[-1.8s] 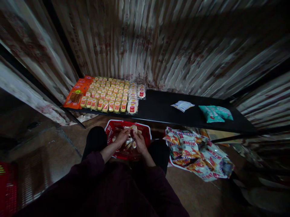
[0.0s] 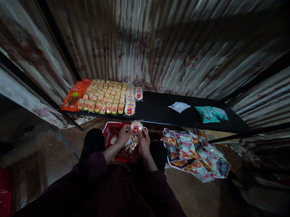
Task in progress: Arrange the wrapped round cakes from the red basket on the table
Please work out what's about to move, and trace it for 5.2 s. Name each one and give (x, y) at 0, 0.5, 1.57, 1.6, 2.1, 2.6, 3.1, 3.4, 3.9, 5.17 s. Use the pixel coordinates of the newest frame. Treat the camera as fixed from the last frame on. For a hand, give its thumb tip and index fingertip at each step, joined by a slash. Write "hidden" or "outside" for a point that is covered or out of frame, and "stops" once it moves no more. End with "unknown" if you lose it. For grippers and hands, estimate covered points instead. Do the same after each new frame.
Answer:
wrapped round white cake with red label: (136, 127) (134, 125) (142, 124) (142, 124) (144, 114) (146, 105) (143, 100) (142, 99) stops
left hand: (131, 131)/(131, 128) (135, 127)/(135, 128) (138, 129)/(139, 123) (138, 129)/(139, 123) (139, 119)/(142, 113) (144, 112)/(144, 107) (145, 104)/(143, 102) (145, 103)/(144, 101) (145, 101)/(144, 99) (145, 107)/(147, 105)
right hand: (139, 130)/(140, 127) (133, 133)/(134, 128) (147, 127)/(145, 124) (147, 127)/(145, 124) (148, 116)/(148, 115) (149, 108)/(149, 107) (146, 102)/(147, 101) (145, 100)/(146, 99) (144, 101)/(144, 99) (145, 107)/(144, 104)

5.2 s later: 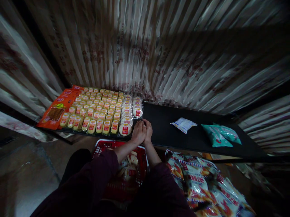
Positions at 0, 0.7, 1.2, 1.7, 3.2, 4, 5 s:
wrapped round white cake with red label: hidden hidden (120, 155) (120, 154) (127, 158) (120, 158) (138, 151)
right hand: (144, 125)/(143, 120) (123, 164)/(122, 159) unknown

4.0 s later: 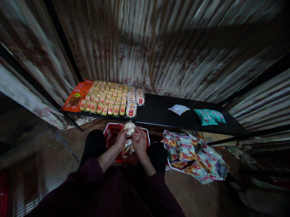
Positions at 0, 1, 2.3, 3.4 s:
wrapped round white cake with red label: (130, 128) (142, 124) (145, 106) (142, 103)
left hand: (129, 129)/(130, 128) (137, 129)/(138, 125) (146, 114)/(144, 108) (146, 109)/(144, 106)
right hand: (134, 133)/(133, 128) (147, 128)/(146, 125) (149, 109)/(149, 108) (145, 106)/(146, 105)

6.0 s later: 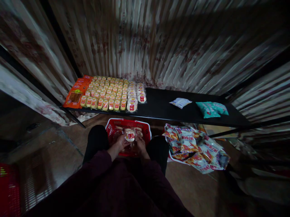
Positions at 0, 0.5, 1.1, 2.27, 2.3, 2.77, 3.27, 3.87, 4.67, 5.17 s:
wrapped round white cake with red label: (130, 136) (132, 135) (137, 129) (138, 125) (138, 125) (137, 127) (139, 126) (144, 126) (148, 113) (148, 104)
left hand: (127, 134)/(128, 135) (132, 134)/(132, 131) (133, 126)/(134, 124) (141, 128)/(140, 127) (141, 128)/(139, 127) (135, 126)/(137, 125) unknown
right hand: (136, 135)/(135, 136) (137, 133)/(136, 132) (141, 133)/(141, 130) (136, 133)/(140, 126) (135, 134)/(139, 126) (141, 133)/(141, 128) (136, 133)/(141, 127) (146, 130)/(148, 126) (153, 116)/(152, 115) (152, 106)/(151, 106)

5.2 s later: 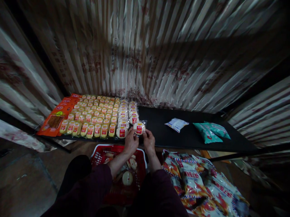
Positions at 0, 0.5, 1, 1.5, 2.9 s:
wrapped round white cake with red label: (139, 128) (137, 125) (135, 124) stops
right hand: (144, 131)/(143, 129) (142, 127)/(141, 127) (140, 127)/(139, 126) stops

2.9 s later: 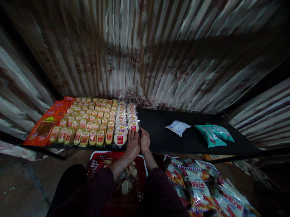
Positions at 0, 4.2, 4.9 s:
right hand: (139, 134)/(140, 128) (111, 182)/(110, 185) (118, 178)/(116, 177)

